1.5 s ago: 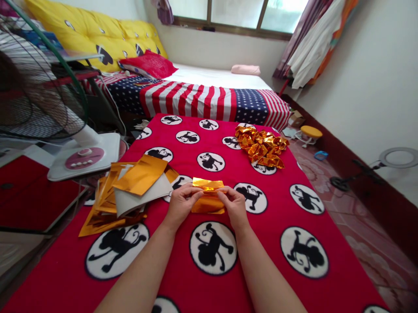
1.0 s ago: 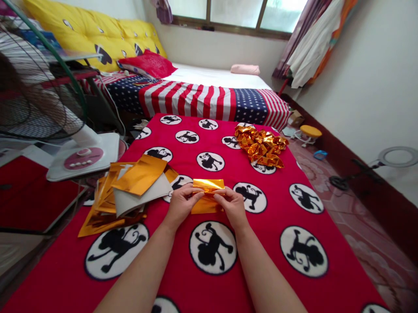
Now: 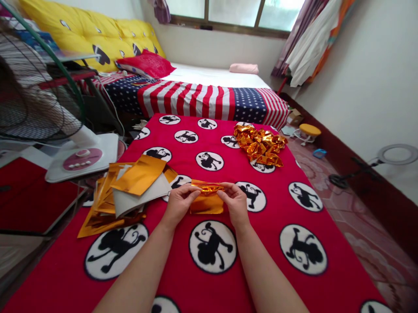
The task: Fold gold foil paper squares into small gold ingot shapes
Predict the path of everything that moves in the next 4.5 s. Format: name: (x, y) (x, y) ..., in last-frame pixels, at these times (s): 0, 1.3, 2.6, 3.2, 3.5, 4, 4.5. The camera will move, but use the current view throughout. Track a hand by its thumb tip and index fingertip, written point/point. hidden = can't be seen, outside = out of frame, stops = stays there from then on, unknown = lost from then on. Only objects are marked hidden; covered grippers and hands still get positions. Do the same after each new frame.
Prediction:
right hand: (218, 191)/(221, 185) (215, 193)/(218, 192) (215, 195)/(219, 190) (216, 192)/(217, 193) (217, 192)/(218, 193) (217, 193)/(219, 188) (218, 195)/(220, 186)

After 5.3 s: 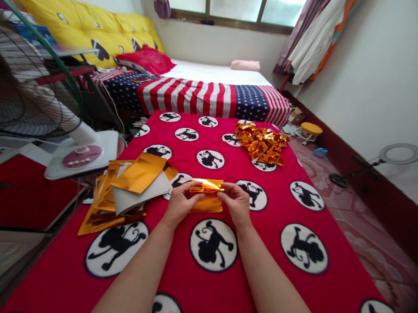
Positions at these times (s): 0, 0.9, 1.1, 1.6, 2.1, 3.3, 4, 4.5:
gold foil paper sheet: (208, 196) (208, 195) (209, 194) (209, 195) (208, 195) (209, 200) (208, 203) (206, 205)
left hand: (205, 194)/(203, 184) (198, 189)/(198, 186) (198, 189)/(199, 187) (197, 187)/(199, 187) (197, 187)/(199, 187) (197, 188)/(198, 187) (204, 192)/(204, 190) (202, 192)/(203, 195)
right hand: (218, 193)/(221, 186) (220, 191)/(223, 185) (221, 190)/(223, 185) (221, 190)/(224, 185) (221, 191)/(224, 188) (223, 192)/(225, 196) (222, 192)/(223, 196) (219, 193)/(221, 196)

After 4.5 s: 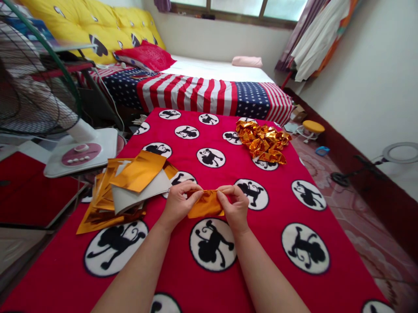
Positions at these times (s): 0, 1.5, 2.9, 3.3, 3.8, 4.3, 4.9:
left hand: (202, 191)/(203, 194) (200, 191)/(200, 194) (207, 196)/(208, 198) (203, 192)/(203, 192) (201, 191)/(202, 191) (197, 187)/(196, 186) (198, 187)/(197, 187)
right hand: (220, 192)/(222, 195) (213, 196)/(213, 199) (210, 195)/(210, 201) (214, 194)/(215, 196) (218, 192)/(220, 198) (221, 190)/(222, 189) (224, 189)/(224, 192)

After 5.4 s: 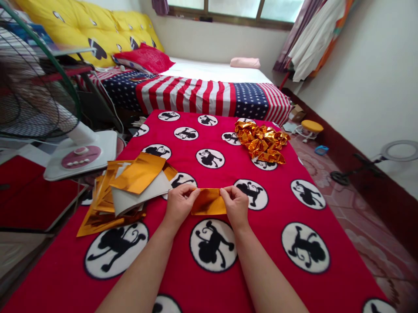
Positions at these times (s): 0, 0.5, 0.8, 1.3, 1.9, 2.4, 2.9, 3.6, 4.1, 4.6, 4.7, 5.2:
left hand: (198, 190)/(198, 194) (197, 193)/(194, 197) (196, 193)/(195, 192) (204, 194)/(199, 195) (206, 194)/(199, 195) (202, 195)/(199, 195) (196, 195)/(199, 194) (194, 195)/(199, 194) (195, 195)/(199, 195) (198, 192)/(203, 189) (207, 192)/(210, 185) (218, 202)/(214, 181)
right hand: (222, 189)/(221, 195) (219, 193)/(220, 198) (219, 193)/(221, 194) (213, 193)/(216, 193) (218, 195)/(216, 193) (213, 195)/(216, 193) (219, 196)/(216, 194) (198, 209)/(197, 195) (226, 204)/(223, 190) (209, 213)/(206, 197) stops

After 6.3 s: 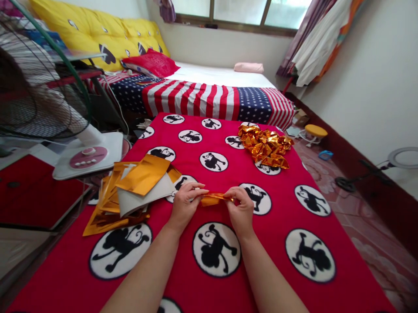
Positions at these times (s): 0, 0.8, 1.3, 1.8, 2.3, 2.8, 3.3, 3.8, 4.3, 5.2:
gold foil paper sheet: (212, 199) (200, 180) (216, 200) (210, 192) (212, 202) (214, 196) (216, 192) (214, 194) (214, 191) (213, 191)
left hand: (203, 192)/(209, 192) (200, 186)/(201, 195) (209, 196)/(211, 198) (201, 187)/(203, 183) (206, 192)/(205, 182) (200, 190)/(203, 181) (198, 196)/(213, 190) (200, 205)/(217, 199) (211, 201)/(216, 198) (206, 194)/(204, 197)
right hand: (229, 198)/(225, 199) (211, 207)/(207, 196) (223, 195)/(222, 192) (219, 198)/(223, 198) (225, 193)/(227, 192) (229, 188)/(231, 189) (229, 186)/(231, 187) (232, 193)/(225, 190) (228, 204)/(222, 199) (226, 194)/(227, 198)

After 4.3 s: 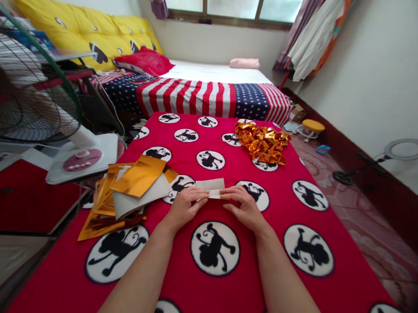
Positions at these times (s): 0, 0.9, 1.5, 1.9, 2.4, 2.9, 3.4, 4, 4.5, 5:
left hand: (208, 200)/(213, 197) (203, 193)/(201, 196) (201, 193)/(200, 196) (197, 191)/(196, 196) stops
right hand: (226, 203)/(220, 198) (223, 192)/(225, 196) (224, 191)/(226, 195) stops

